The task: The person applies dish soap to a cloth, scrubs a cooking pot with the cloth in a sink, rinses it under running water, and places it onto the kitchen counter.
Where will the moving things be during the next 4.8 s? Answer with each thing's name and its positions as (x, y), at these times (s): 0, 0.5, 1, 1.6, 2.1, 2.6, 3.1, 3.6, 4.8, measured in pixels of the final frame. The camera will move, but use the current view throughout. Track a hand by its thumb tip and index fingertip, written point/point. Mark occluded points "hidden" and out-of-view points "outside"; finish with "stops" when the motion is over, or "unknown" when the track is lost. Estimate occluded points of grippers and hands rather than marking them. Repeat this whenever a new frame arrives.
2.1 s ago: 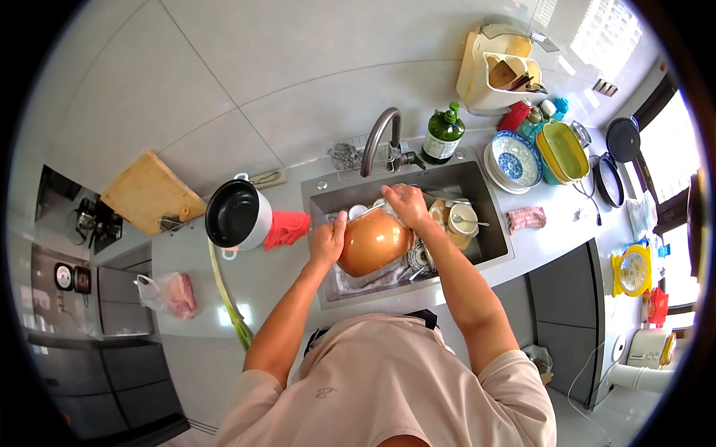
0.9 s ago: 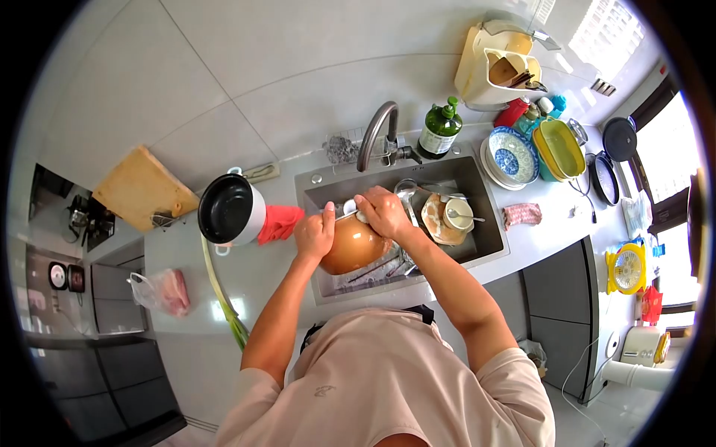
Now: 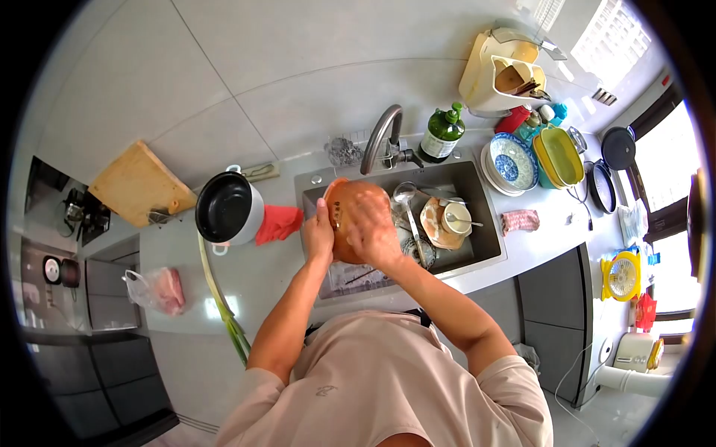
copper-colored pot with black interior: (356, 221) (366, 238) (364, 239) (356, 243) (358, 250) (359, 257) (365, 248) (366, 257) (357, 249)
white dishcloth: (369, 217) (371, 216) (383, 209) (376, 233) (382, 211) (383, 221) (408, 209) (369, 227) (384, 208)
left hand: (325, 199)/(332, 225) (326, 210)/(342, 220) (321, 215)/(335, 223) (322, 224)/(333, 249) (321, 230)/(323, 254) (327, 224)/(324, 246) (307, 219)/(314, 245) (339, 215)/(334, 239) (310, 227)/(313, 253)
right hand: (364, 214)/(362, 197) (376, 202)/(379, 180) (391, 195)/(394, 180) (379, 226)/(386, 207) (389, 206)/(384, 209) (382, 201)/(378, 215) (411, 193)/(400, 206) (373, 208)/(376, 204) (382, 214)/(385, 204)

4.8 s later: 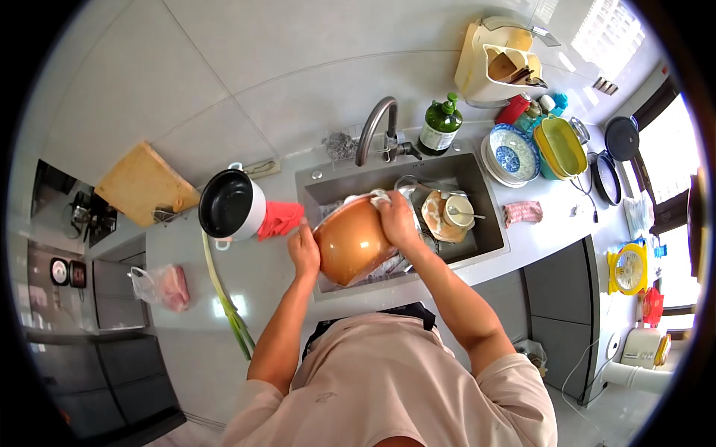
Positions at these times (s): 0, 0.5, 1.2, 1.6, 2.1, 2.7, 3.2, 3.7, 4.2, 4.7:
copper-colored pot with black interior: (354, 240) (351, 224) (342, 220) (340, 223) (349, 242) (359, 234) (359, 239) (367, 239) (371, 220) (386, 202)
white dishcloth: (380, 199) (347, 223) (379, 198) (368, 194) (371, 196) hidden hidden hidden hidden hidden
left hand: (306, 218)/(310, 245) (299, 218)/(317, 216) (295, 221)/(310, 215) (295, 215)/(313, 225) (311, 215)/(312, 238) (310, 205)/(316, 226) (329, 205)/(327, 231) (351, 213)/(343, 234) (373, 236)/(365, 233) (357, 214)/(352, 211)
right hand: (379, 205)/(382, 195) (352, 230)/(349, 203) (381, 199)/(385, 184) (365, 195)/(370, 178) (375, 198)/(376, 190) (390, 187)/(381, 194) (382, 202)/(388, 197) (393, 202)/(392, 203) (405, 217)/(404, 208) (410, 182)/(414, 156)

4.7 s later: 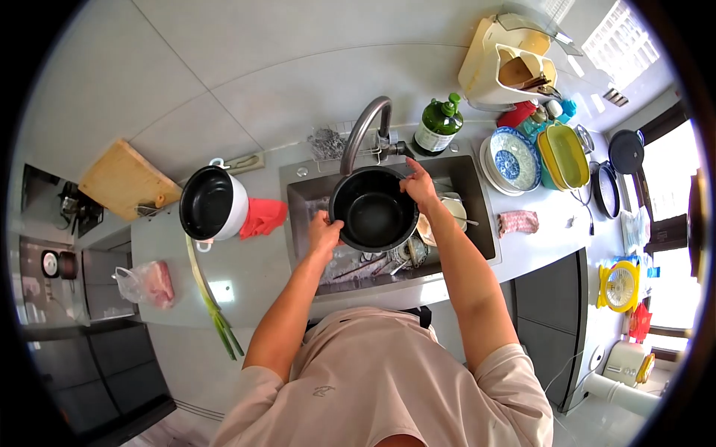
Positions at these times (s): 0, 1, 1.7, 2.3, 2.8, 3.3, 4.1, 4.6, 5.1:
copper-colored pot with black interior: (374, 209) (344, 225) (327, 230) (353, 225) (353, 225) (352, 226) (354, 236) (360, 240) (362, 239)
left hand: (342, 221)/(336, 217) (326, 245)/(318, 240) (324, 265)/(312, 274) (329, 230)/(326, 225) (319, 230)/(314, 228) (317, 224)/(305, 225) (322, 236)/(312, 228) (327, 243)/(317, 228) (325, 238)/(319, 221)
right hand: (401, 188)/(407, 159) (381, 214)/(385, 206) (340, 202)/(331, 194) (387, 214)/(391, 205) (389, 218)/(398, 216) (388, 213)/(394, 208) (370, 197)/(377, 193) (347, 199)/(338, 188) (370, 199)/(370, 188)

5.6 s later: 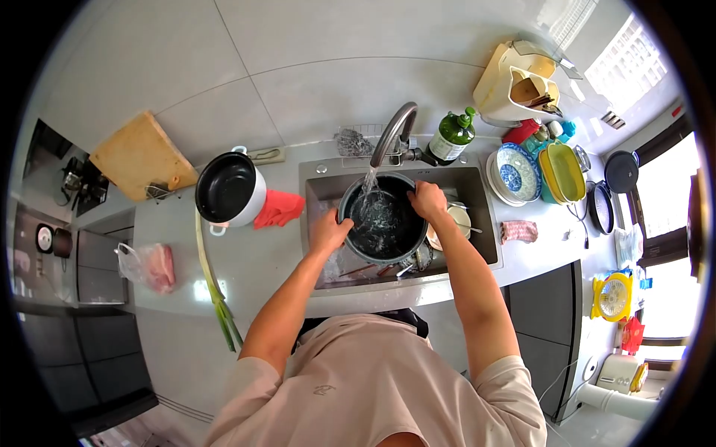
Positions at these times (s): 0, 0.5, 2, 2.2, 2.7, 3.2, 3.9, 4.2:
copper-colored pot with black interior: (383, 218) (381, 229) (367, 232) (365, 220) (389, 217) (436, 204) (381, 216) (361, 217)
left hand: (350, 223)/(345, 216) (361, 220)/(355, 210) (338, 218)/(338, 195) (336, 228)/(334, 207) (354, 220)/(348, 208) (394, 224)/(391, 220) (346, 215)/(342, 210) (323, 207)/(321, 205)
right hand: (407, 194)/(412, 189) (381, 198)/(377, 194) (370, 193)/(366, 188) (390, 190)/(394, 182) (423, 206)/(431, 202) (473, 229)/(472, 225) (415, 206)/(421, 198) (398, 199)/(397, 194)

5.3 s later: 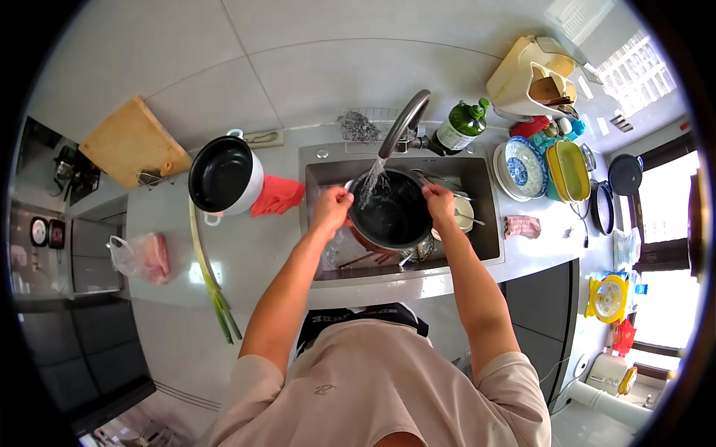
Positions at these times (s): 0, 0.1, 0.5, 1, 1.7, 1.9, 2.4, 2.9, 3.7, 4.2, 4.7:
copper-colored pot with black interior: (389, 212) (383, 224) (385, 217) (410, 193) (397, 193) (388, 204) (383, 223) (405, 227) (398, 223) (345, 229) (221, 302)
left hand: (354, 195)/(351, 193) (347, 207)/(346, 207) (350, 196)/(348, 195) (375, 184)/(372, 188) (363, 194)/(360, 195) (351, 204)/(348, 204) (349, 214)/(341, 207) (369, 228)/(365, 222) (344, 244)/(341, 242) (302, 253)/(297, 251) (188, 310)/(182, 305)
right hand: (423, 190)/(423, 188) (416, 202)/(416, 202) (418, 196)/(422, 193) (441, 174)/(453, 164) (432, 167)/(446, 154) (421, 184)/(430, 169) (416, 213)/(416, 207) (441, 218)/(443, 210) (447, 258)/(451, 258) (397, 245)/(406, 243) (251, 283)/(256, 278)

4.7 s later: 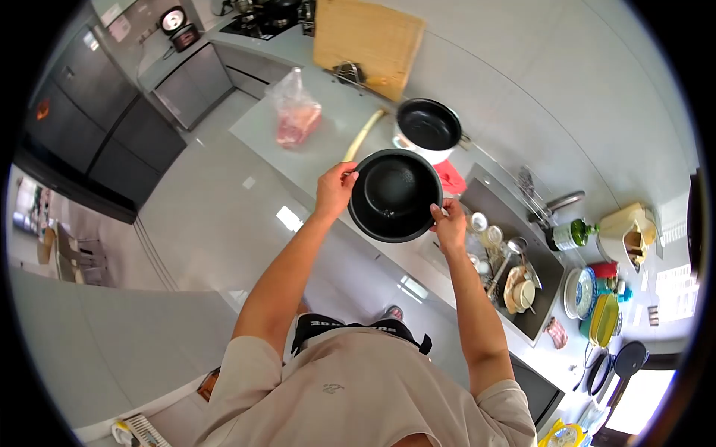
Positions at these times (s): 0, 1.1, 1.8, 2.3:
copper-colored pot with black interior: (395, 196) (243, 103) (265, 88) (269, 91)
clear plastic bag of meat: (295, 117) (297, 112) (312, 119) (288, 94)
left hand: (358, 174)/(356, 166) (222, 116)/(218, 116) (246, 93)/(243, 93) (250, 96)/(248, 99)
right hand: (434, 205)/(438, 205) (286, 112)/(297, 110) (312, 115)/(323, 128) (264, 91)/(268, 92)

